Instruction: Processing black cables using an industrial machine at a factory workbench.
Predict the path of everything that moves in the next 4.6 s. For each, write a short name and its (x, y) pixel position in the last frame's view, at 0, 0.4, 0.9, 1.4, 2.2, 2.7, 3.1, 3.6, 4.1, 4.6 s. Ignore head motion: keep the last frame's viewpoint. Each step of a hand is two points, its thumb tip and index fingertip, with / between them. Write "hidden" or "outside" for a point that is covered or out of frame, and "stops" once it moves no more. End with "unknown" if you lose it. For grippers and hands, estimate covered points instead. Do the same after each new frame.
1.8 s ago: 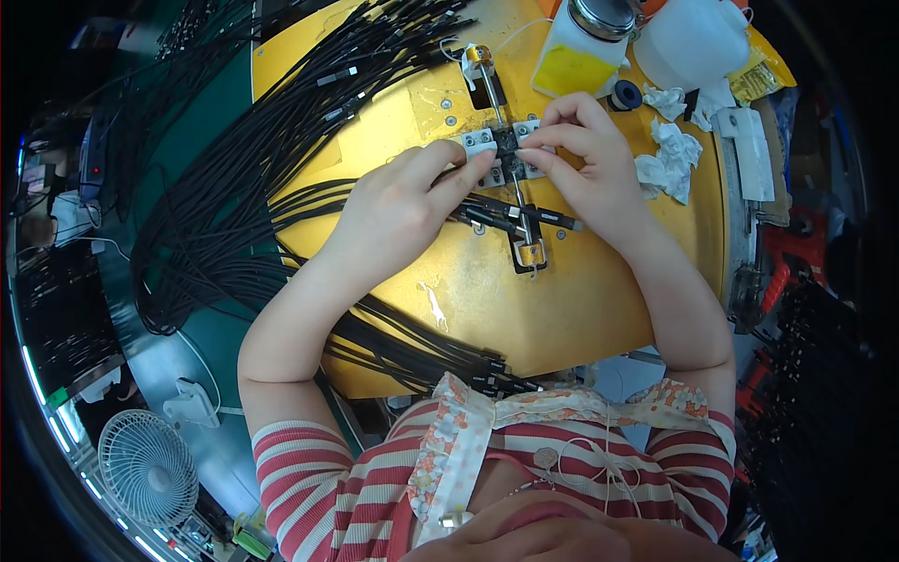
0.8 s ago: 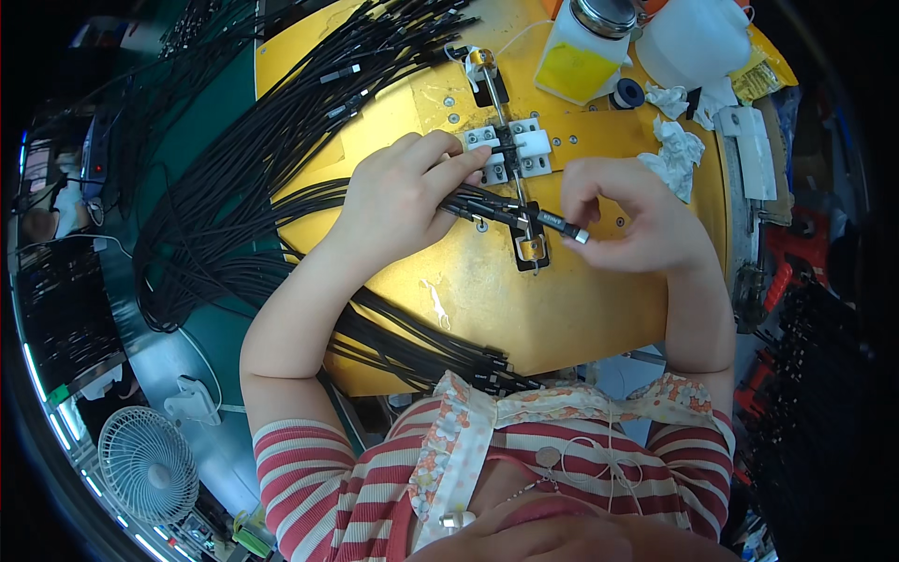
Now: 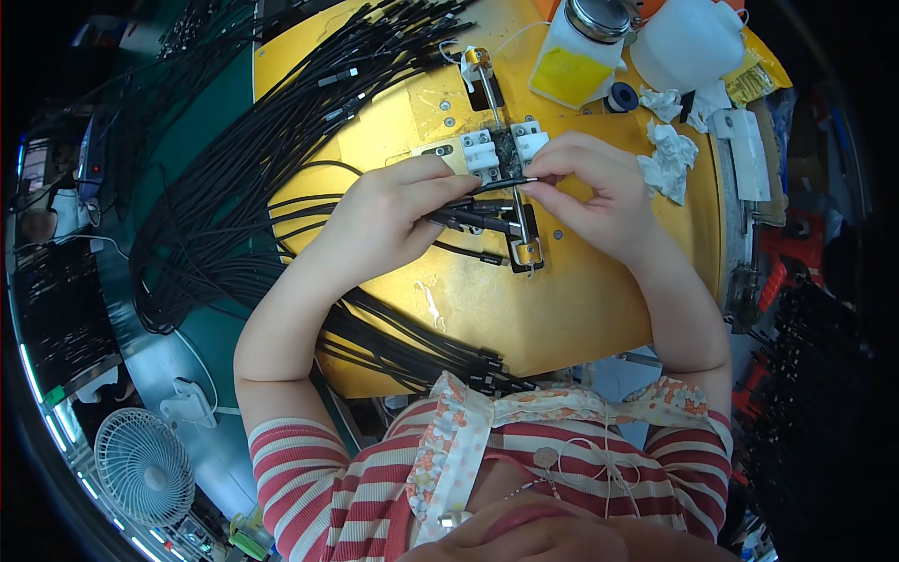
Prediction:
left hand: (424, 215)/(472, 182) (443, 214)/(474, 191) (437, 183)/(477, 152) (427, 185)/(483, 156) (443, 190)/(476, 162) (441, 228)/(471, 194) (435, 193)/(486, 161) (434, 194)/(483, 157) (444, 192)/(483, 157) (416, 201)/(471, 159)
right hand: (528, 190)/(532, 174) (512, 209)/(502, 190) (529, 156)/(529, 147) (532, 157)/(534, 150) (533, 193)/(533, 181) (529, 204)/(524, 192) (528, 162)/(525, 152) (533, 163)/(530, 153) (528, 211)/(518, 195) (536, 178)/(538, 171)

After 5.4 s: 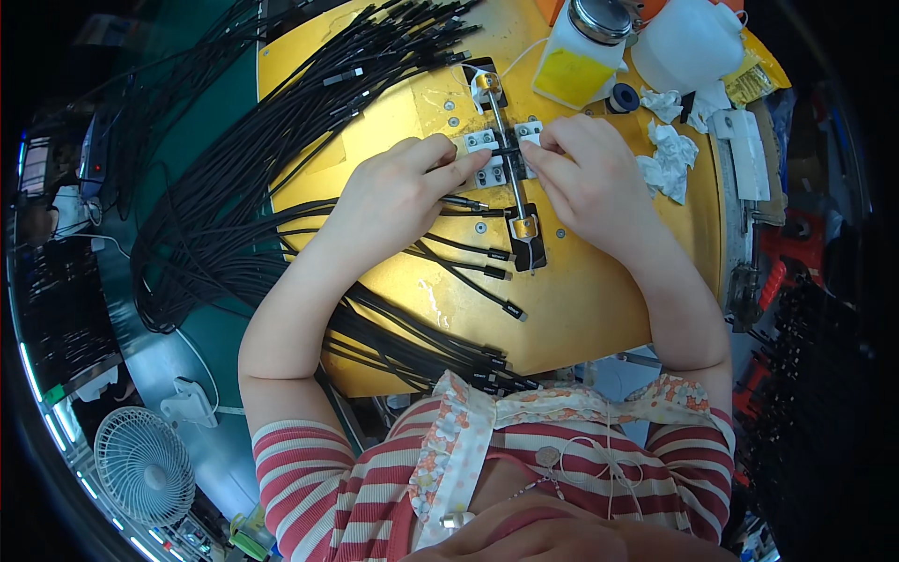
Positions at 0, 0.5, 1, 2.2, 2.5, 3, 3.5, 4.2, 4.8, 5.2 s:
bunch of black cables: hidden hidden hidden hidden hidden hidden (285, 163) (167, 166) (487, 210) (486, 229)
left hand: (426, 191)/(486, 158) (440, 195)/(484, 159) (445, 205)/(469, 177) (439, 186)/(485, 154) (442, 186)/(487, 156) (425, 198)/(423, 177) (287, 179)/(276, 161) (218, 133)/(209, 125) (461, 207)/(488, 164) (456, 209)/(479, 189)
right hand: (537, 163)/(539, 159) (518, 207)/(518, 189) (535, 182)/(536, 169) (539, 162)/(542, 155) (537, 164)/(540, 156) (536, 154)/(541, 149) (537, 149)/(541, 146) (545, 150)/(544, 142) (531, 208)/(519, 190) (524, 215)/(513, 202)

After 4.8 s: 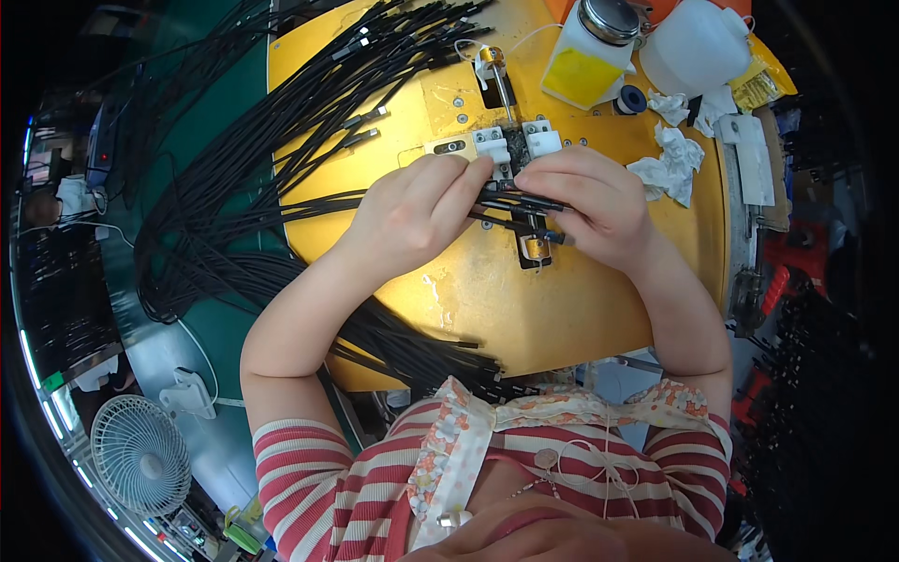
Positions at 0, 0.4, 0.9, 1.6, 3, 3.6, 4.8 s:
bunch of black cables: (492, 207) (490, 225) (483, 196) (478, 196) (478, 184) (481, 186) (486, 235)
left hand: (465, 203)/(493, 161) (461, 205)/(484, 186) (450, 185)/(492, 154) (461, 194)/(491, 155) (441, 182)/(491, 153) (442, 184)/(489, 155) (482, 228)/(498, 196)
right hand: (535, 205)/(523, 187) (528, 213)/(518, 198) (534, 154)/(536, 144) (548, 193)/(536, 173) (537, 153)/(537, 148) (542, 158)/(544, 150) (529, 218)/(531, 209)

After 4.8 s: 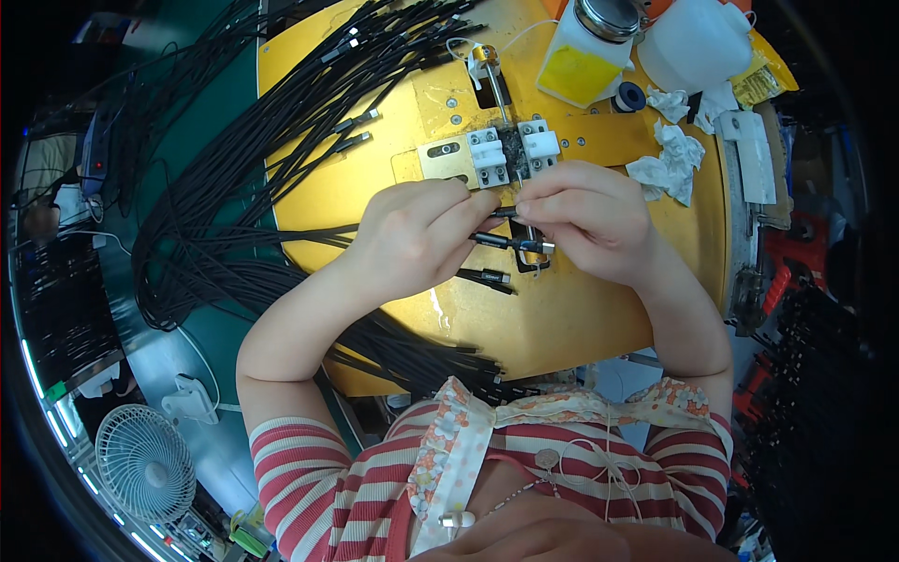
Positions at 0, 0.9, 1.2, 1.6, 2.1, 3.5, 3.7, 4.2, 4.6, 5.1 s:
bunch of black cables: (483, 239) (449, 264) (445, 264) (437, 262) (466, 231) (440, 269) (446, 263) (462, 239) (450, 230) (493, 257)
left hand: (479, 230)/(495, 198) (456, 183)/(486, 151) (457, 186)/(487, 153) (449, 190)/(488, 153) (475, 241)/(481, 220) (455, 186)/(485, 153) (462, 182)/(495, 152) (508, 174)/(503, 159) (485, 173)/(507, 146) (466, 280)/(456, 262)
right hand: (527, 220)/(529, 212) (537, 157)/(537, 149) (539, 172)/(540, 161) (538, 195)/(535, 179) (537, 215)/(533, 200) (537, 155)/(537, 150) (541, 152)/(543, 145) (572, 154)/(568, 142) (558, 155)/(547, 138) (572, 153)/(568, 139)

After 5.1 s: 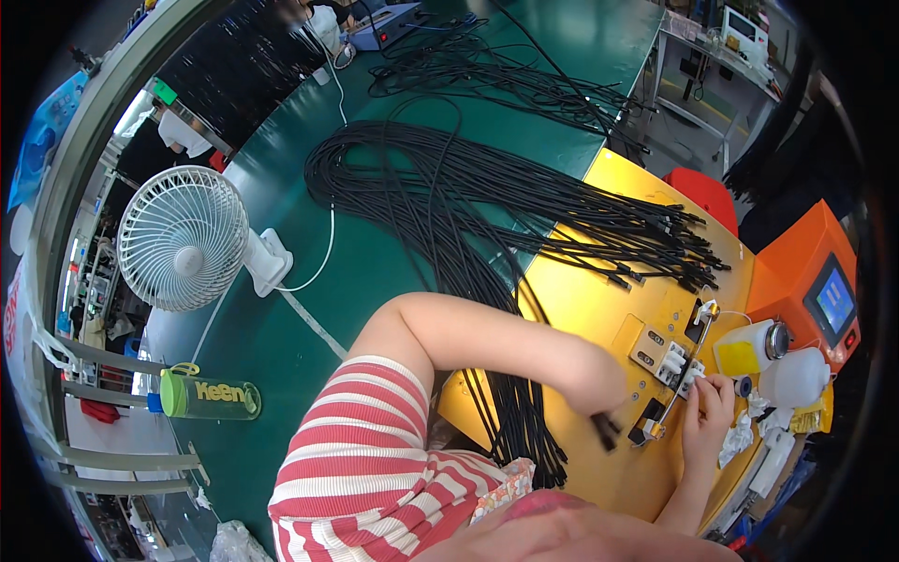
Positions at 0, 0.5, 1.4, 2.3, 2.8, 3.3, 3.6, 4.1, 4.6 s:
bunch of black cables: (597, 414) (559, 417) hidden hidden hidden hidden hidden hidden hidden
bunch of black cables: hidden (625, 269) (671, 406) (642, 386) (648, 378) (643, 374) (646, 376) (653, 374) (647, 406)
left hand: (585, 414)/(584, 398) (598, 278)/(598, 265) (655, 397)/(666, 388) (640, 384)/(659, 375) (643, 369)/(673, 366) (638, 358)/(667, 360) (639, 359)/(668, 360) (636, 369)/(664, 358) (630, 409)/(633, 394)
right hand: (695, 392)/(700, 383) (695, 393)/(700, 381) (678, 418)/(689, 406) (673, 402)/(679, 397) (685, 386)/(690, 381) (686, 378)/(690, 374) (685, 385)/(691, 382) (665, 408)/(675, 396) (671, 420)/(683, 414)

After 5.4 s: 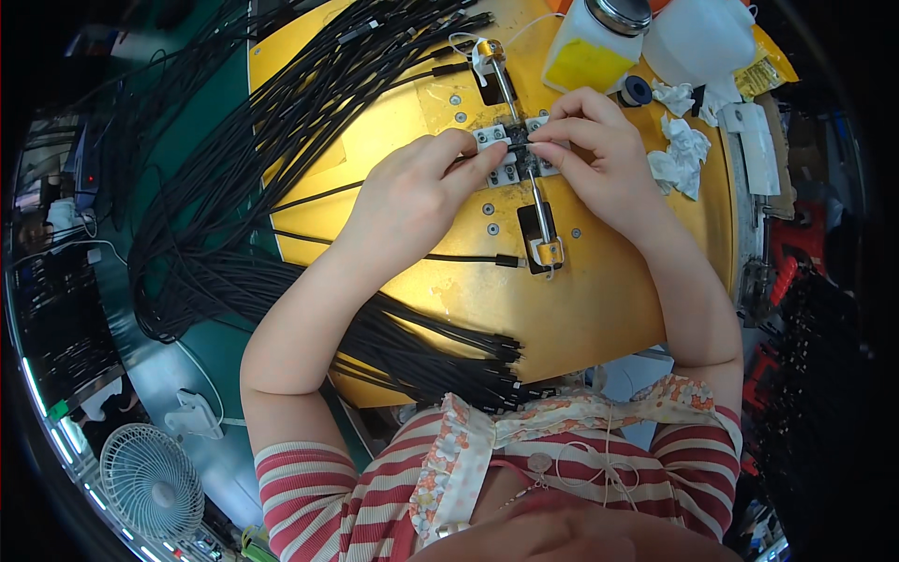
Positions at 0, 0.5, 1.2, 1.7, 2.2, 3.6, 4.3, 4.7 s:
bunch of black cables: (442, 257) (442, 254) (426, 246) (449, 284) (440, 309) hidden hidden hidden
bunch of black cables: hidden hidden hidden hidden hidden (376, 131) (478, 213) (470, 212)
black smartphone: hidden hidden hidden hidden (594, 383) (720, 180) stops
left hand: (463, 183)/(499, 150) (460, 182)/(499, 149) (467, 164)/(493, 136) (444, 285)/(418, 271) (416, 319)/(397, 302) (374, 127)/(376, 92) (451, 191)/(488, 155) (436, 190)/(476, 164)
right hand: (544, 148)/(541, 141) (548, 155)/(547, 142) (621, 233)/(622, 214) (549, 376)/(545, 365) (625, 396)/(624, 378) (551, 166)/(536, 120) (532, 149)/(531, 136) (531, 149)/(525, 132)

